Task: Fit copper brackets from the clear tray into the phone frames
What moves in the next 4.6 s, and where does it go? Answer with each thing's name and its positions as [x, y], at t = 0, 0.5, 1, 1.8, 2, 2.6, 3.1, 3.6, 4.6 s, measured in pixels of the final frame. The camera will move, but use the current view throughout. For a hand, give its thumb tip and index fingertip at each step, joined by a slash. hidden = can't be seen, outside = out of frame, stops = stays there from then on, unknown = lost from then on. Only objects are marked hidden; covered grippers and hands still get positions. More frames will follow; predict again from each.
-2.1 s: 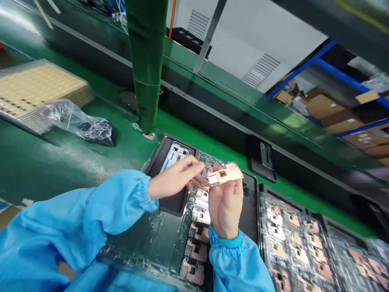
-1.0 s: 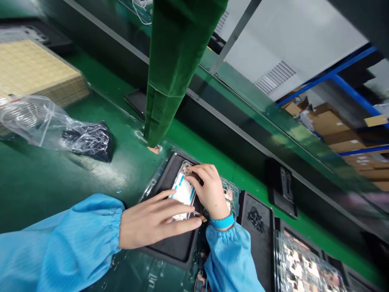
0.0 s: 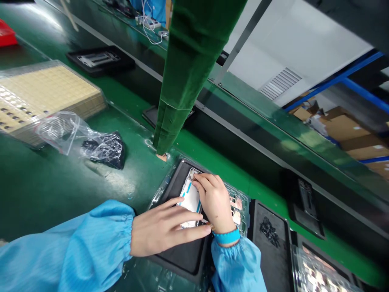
left hand: [184, 226]/[209, 228] [182, 226]/[207, 225] [182, 226]/[207, 224] [182, 225]/[203, 220] [181, 224]/[203, 219] [176, 224]/[206, 221] [175, 222]/[204, 219] [175, 210]/[190, 195] [174, 208]/[184, 191]
right hand: [195, 179]/[192, 175] [196, 181]/[192, 175] [198, 182]/[192, 175] [196, 184]/[194, 176] [196, 182]/[193, 176] [199, 182]/[193, 175] [196, 189]/[192, 175] [211, 188]/[197, 175] [197, 189]/[191, 172]

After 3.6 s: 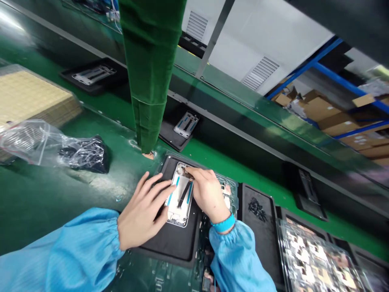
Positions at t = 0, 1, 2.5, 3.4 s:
black tray with phone frame: [174, 208] [174, 208] [172, 212] [246, 161]
copper bracket: [187, 172] [185, 171] [188, 173] [245, 145]
left hand: [164, 205]/[177, 188] [163, 204]/[172, 185] [159, 190]/[160, 174] [230, 147]/[225, 140]
right hand: [198, 179]/[183, 169] [185, 182]/[178, 166] [213, 188]/[196, 167] [259, 263]/[254, 261]

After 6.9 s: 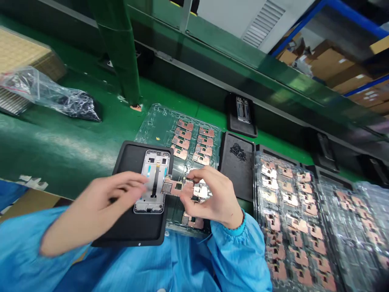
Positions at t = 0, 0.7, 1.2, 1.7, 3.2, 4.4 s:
copper bracket: [178, 188] [170, 196] [168, 199] [167, 200] [185, 149] [158, 157]
right hand: [186, 192]/[188, 181] [183, 184]/[181, 181] [180, 185]/[178, 190] [180, 180]/[173, 188] [178, 151]/[178, 141] [154, 162]/[149, 153]

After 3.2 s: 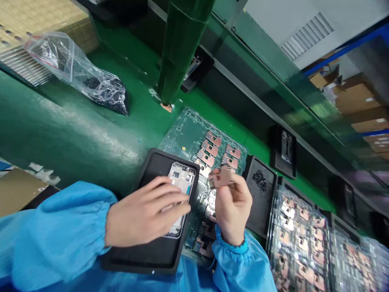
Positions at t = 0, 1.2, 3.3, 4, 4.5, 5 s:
black tray with phone frame: [156, 211] [156, 211] [167, 203] [167, 193] [294, 129] [277, 127]
copper bracket: [222, 177] [182, 171] [190, 173] [255, 139] [305, 114] [288, 120]
left hand: [179, 213]/[188, 209] [177, 238]/[193, 233] [147, 187]/[146, 178] [159, 173]/[166, 153] [258, 100]/[251, 95] [266, 110]/[246, 105]
right hand: [220, 183]/[222, 171] [180, 179]/[178, 169] unknown

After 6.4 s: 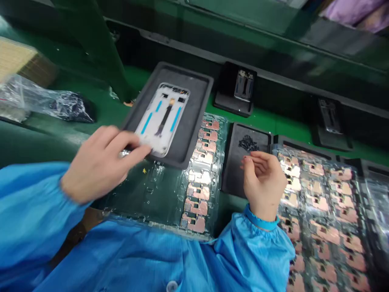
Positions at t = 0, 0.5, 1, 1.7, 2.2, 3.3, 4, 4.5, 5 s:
black tray with phone frame: [167, 115] [146, 184] stops
copper bracket: [210, 124] [210, 124] [213, 123] [186, 165] [186, 168] [180, 177] [203, 153] [134, 157] [142, 160]
left hand: [132, 159]/[153, 149] [105, 247]/[141, 225] [209, 123]/[204, 125] [186, 163]/[194, 152] [183, 167]/[194, 157] [178, 178]/[195, 167] [145, 174]/[149, 162] [131, 200]/[142, 195] [129, 206]/[140, 207]
right hand: [246, 157]/[250, 154] [243, 161]/[245, 157] [242, 159]/[241, 158] [203, 172]/[210, 172] [197, 171]/[204, 173] [189, 176]/[199, 178] [213, 155]/[199, 141] [150, 170]/[139, 160] [152, 176]/[141, 163]

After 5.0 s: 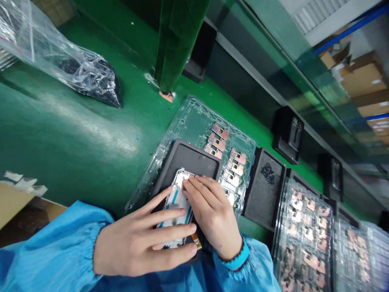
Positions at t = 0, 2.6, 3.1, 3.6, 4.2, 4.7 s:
black tray with phone frame: [181, 199] hidden [272, 109] [292, 121] stops
copper bracket: [190, 181] hidden [279, 100] [295, 112] stops
copper bracket: [238, 157] [238, 157] [238, 157] [240, 158] [229, 197] [229, 193]
right hand: [189, 197]/[182, 181] [276, 190]/[269, 188] [277, 187]/[271, 190] [279, 187]/[273, 186] [259, 203]/[248, 205] [242, 197]/[236, 201]

